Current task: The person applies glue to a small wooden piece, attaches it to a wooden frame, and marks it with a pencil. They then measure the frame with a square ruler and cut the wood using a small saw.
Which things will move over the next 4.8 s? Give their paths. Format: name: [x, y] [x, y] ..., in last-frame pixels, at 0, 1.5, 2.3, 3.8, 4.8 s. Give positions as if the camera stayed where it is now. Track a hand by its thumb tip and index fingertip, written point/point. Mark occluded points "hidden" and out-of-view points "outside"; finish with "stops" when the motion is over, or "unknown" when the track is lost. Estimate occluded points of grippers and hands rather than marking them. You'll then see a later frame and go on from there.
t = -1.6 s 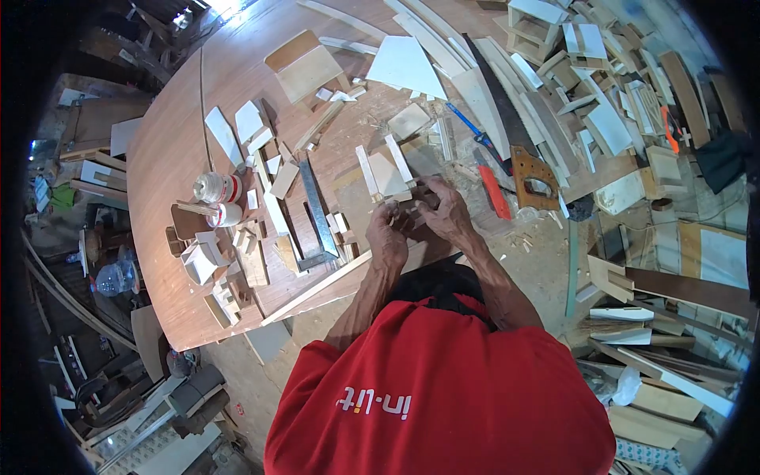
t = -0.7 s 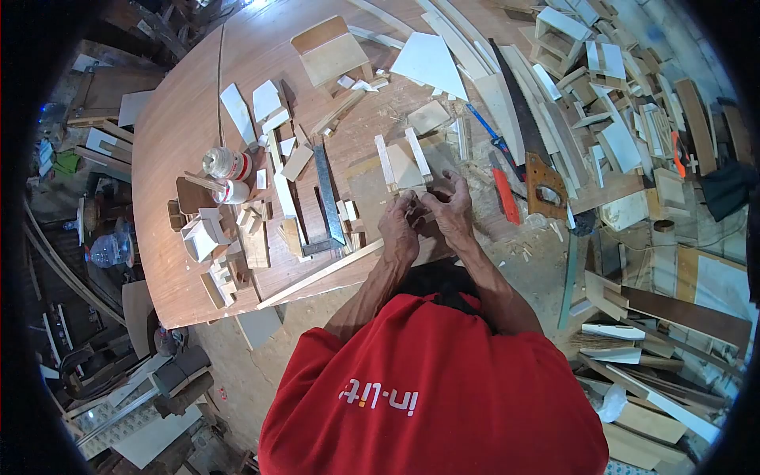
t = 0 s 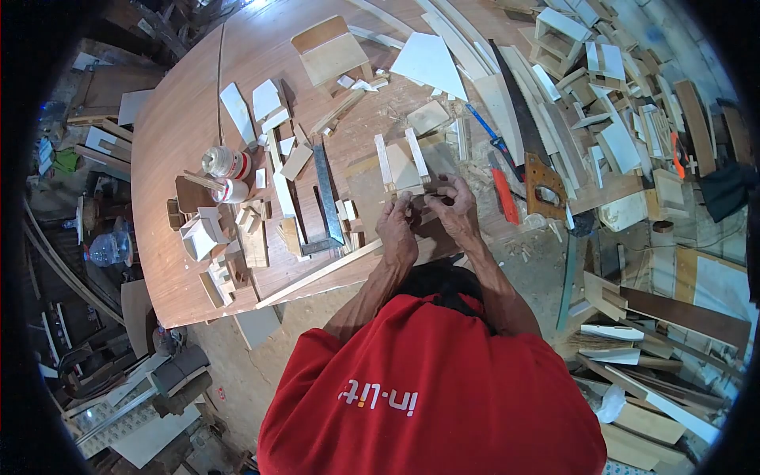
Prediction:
black pencil: hidden [456, 258] [456, 258] [463, 194] [463, 191]
red utility knife: [505, 194] [493, 153] stops
right hand: [426, 199]/[440, 176] [513, 175]/[517, 171] [486, 174]/[488, 173] [436, 194]/[433, 188] [430, 192]/[430, 188]

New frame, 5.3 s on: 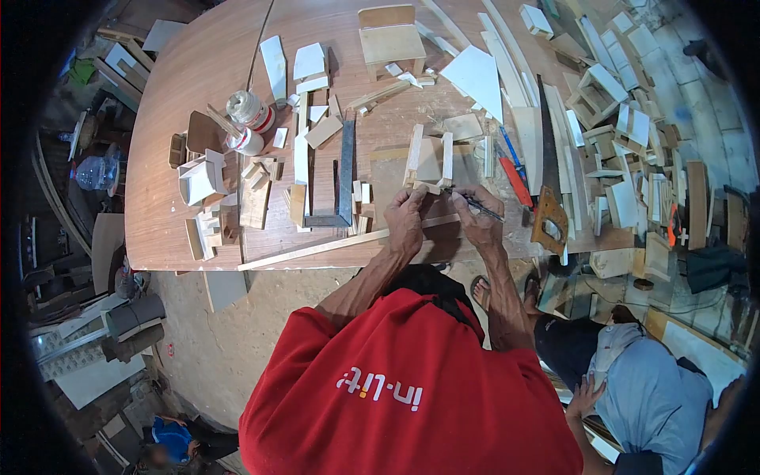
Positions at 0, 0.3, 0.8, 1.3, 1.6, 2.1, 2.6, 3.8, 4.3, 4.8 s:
small wooden frame with two white rails: [430, 159] [430, 159] [430, 159] [430, 159] [430, 159] [430, 162] [431, 157] [413, 112] stops
small wooden block: [429, 188] [429, 188] [429, 188] [429, 189] [429, 188] [418, 199] [414, 193] [412, 142] [394, 179] [394, 184]
black pencil: [477, 204] [477, 204] [478, 204] [478, 205] [478, 205] [480, 208] [467, 205] [455, 141] [455, 182] [438, 188]
left hand: [421, 190]/[422, 192] [421, 189]/[423, 192] [422, 190]/[423, 190] [423, 188]/[423, 191] [423, 190]/[423, 190] [411, 200]/[413, 202] [418, 201]/[414, 199] [407, 143]/[410, 148] [390, 181]/[392, 185] [375, 186]/[369, 191]
right hand: [458, 196]/[458, 191] [457, 196]/[456, 192] [457, 195]/[457, 191] [457, 196]/[457, 192] [461, 198]/[459, 193] [458, 199]/[463, 183] [446, 191]/[448, 178] [444, 133]/[440, 121] [449, 170]/[448, 159] [432, 179]/[431, 170]

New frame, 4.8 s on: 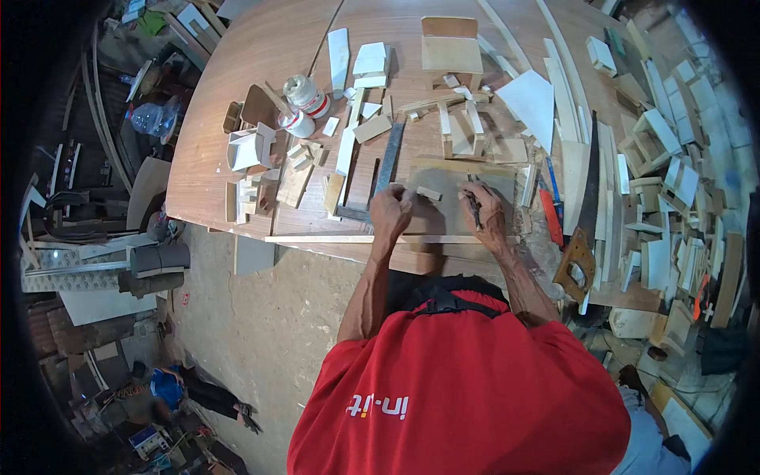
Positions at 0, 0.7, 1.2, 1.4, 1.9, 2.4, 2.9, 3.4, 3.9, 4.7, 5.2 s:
black pencil: [474, 207] [471, 204] [441, 200] [444, 201] [443, 197] [441, 198] [465, 226] [495, 226] [504, 220] [492, 201] [490, 203]
metal try square: [387, 167] [388, 165] [386, 167] [388, 166] [379, 165] [392, 182] [411, 180] [443, 166] [440, 159] [401, 170] [392, 172]
left hand: [410, 191]/[404, 195] [373, 166]/[367, 166] [392, 174]/[381, 171] [393, 175]/[382, 171] [385, 172]/[378, 166] [400, 183]/[396, 182] [414, 173]/[411, 176] [424, 192]/[417, 184] [428, 188]/[423, 188] [427, 197]/[431, 184] [426, 193]/[430, 183]
right hand: [466, 196]/[466, 187] [462, 196]/[462, 186] [435, 203]/[434, 183] [439, 201]/[436, 184] [434, 196]/[433, 182] [437, 195]/[429, 183] [444, 216]/[443, 212] [476, 209]/[473, 205] [480, 204]/[474, 203] [457, 192]/[453, 194] [453, 193]/[450, 192]

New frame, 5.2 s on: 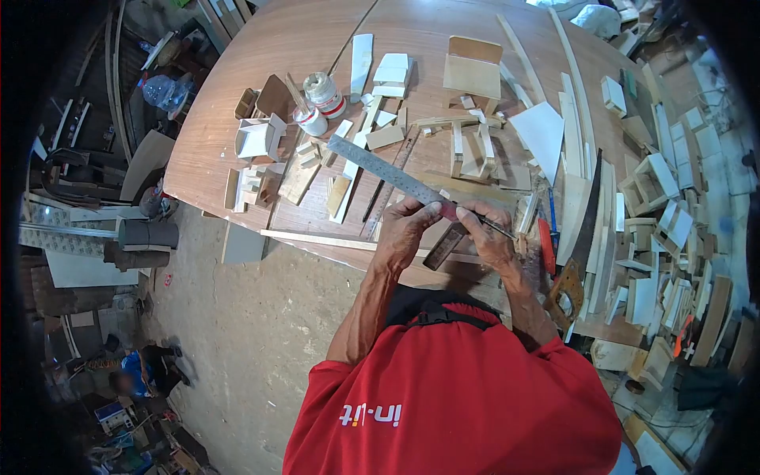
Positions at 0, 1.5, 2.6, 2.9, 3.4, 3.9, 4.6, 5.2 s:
small wooden block: [439, 199] [429, 210] [427, 211] [428, 212] [409, 208] [404, 214] [397, 221] [369, 221]
black pencil: [494, 226] [485, 234] [476, 234] [473, 231] [470, 223] [383, 184] [361, 194] [361, 194]
metal try square: [404, 183] [393, 188] [392, 188] [393, 188] [382, 195] [360, 213] [385, 186] [420, 164]
left hand: [433, 208]/[438, 199] [419, 212]/[422, 210] [418, 212]/[423, 212] [417, 213]/[422, 213] [408, 215]/[410, 213] [385, 231]/[385, 231] [396, 211]/[399, 213] [370, 224]/[368, 212]
right hand: [460, 211]/[457, 210] [461, 215]/[455, 213] [446, 216]/[442, 213] [445, 216]/[441, 212] [447, 214]/[443, 211] [409, 187]/[399, 176] [421, 225]/[419, 230] [432, 196]/[427, 204]

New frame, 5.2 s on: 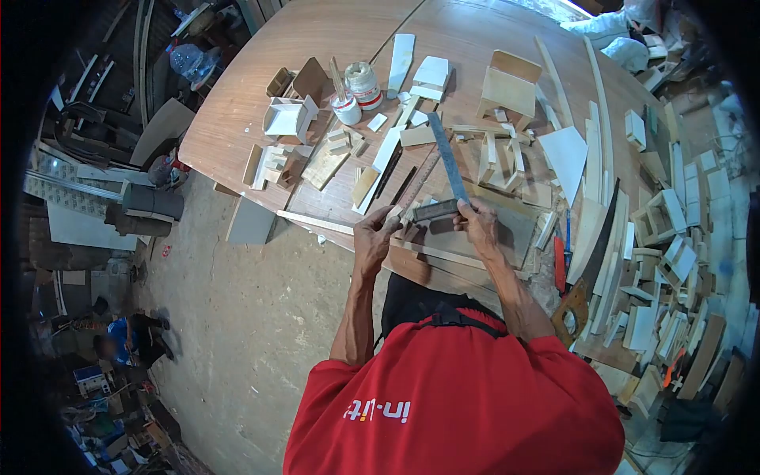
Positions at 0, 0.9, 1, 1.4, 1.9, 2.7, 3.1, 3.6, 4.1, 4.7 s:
small wooden block: [395, 215] [413, 224] [417, 228] [385, 231] [415, 228] [463, 224] stops
metal try square: [451, 167] [444, 151] stops
long thin wooden strip: [394, 242] [394, 242] [394, 242] [398, 244] [403, 234] [409, 237] stops
small saw with blue blade and red-black handle: [568, 247] [568, 247] [568, 247] [568, 247] [568, 247] [568, 247] [568, 247] [568, 226] [569, 247] [569, 247]
left hand: [397, 218]/[396, 207] [413, 228]/[412, 218] [417, 232]/[416, 221] [386, 236]/[380, 229] [418, 238]/[415, 227] [461, 229]/[462, 222] stops
right hand: [461, 200]/[454, 207] [448, 183]/[452, 179] [456, 186]/[460, 184] [457, 265]/[461, 253] [454, 251]/[457, 240] [559, 261]/[568, 254] [560, 248]/[568, 248] [566, 229]/[570, 228] [546, 309]/[568, 295] [557, 308]/[582, 293]

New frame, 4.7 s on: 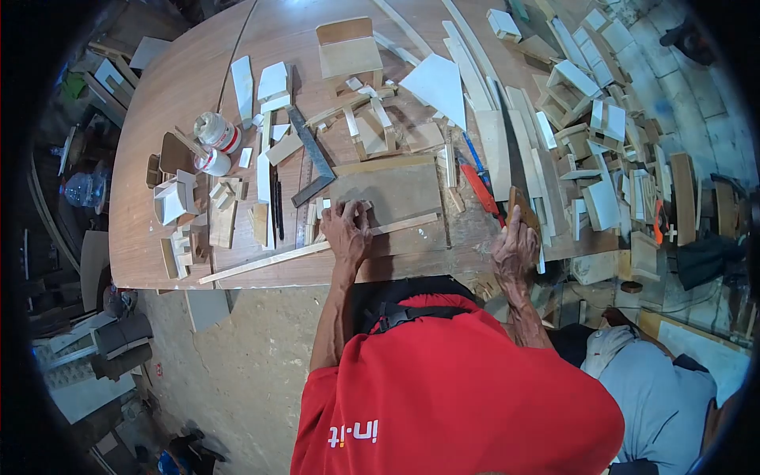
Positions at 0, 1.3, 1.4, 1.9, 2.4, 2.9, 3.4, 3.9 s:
small wooden block: [363, 205] [364, 205] [364, 205] [363, 205] [358, 205] [317, 244] [315, 248] [335, 187]
long thin wooden strip: [322, 246] [322, 246] [322, 246] [322, 246] [322, 246] [304, 251] [304, 260] [295, 167]
large handsaw with wooden handle: [515, 172] [514, 143] stops
small saw with blue blade and red-black handle: [481, 170] [481, 170] [481, 170] [487, 197] [457, 192] [377, 207] [384, 208] [433, 175]
red utility knife: [479, 189] [479, 189] [479, 189] [462, 193] [459, 196] [454, 201] stops
left hand: [363, 212]/[360, 205] [362, 212]/[358, 202] [363, 211]/[359, 203] [364, 211]/[359, 204] [361, 214]/[358, 203] [310, 257]/[305, 254] [311, 264]/[307, 258] [335, 196]/[329, 189]
right hand: [502, 233]/[518, 207] [489, 232]/[500, 214] [488, 229]/[500, 211] [486, 225]/[490, 215] [462, 236]/[455, 230] [408, 233]/[410, 217] [417, 233]/[421, 219] [450, 209]/[457, 193]

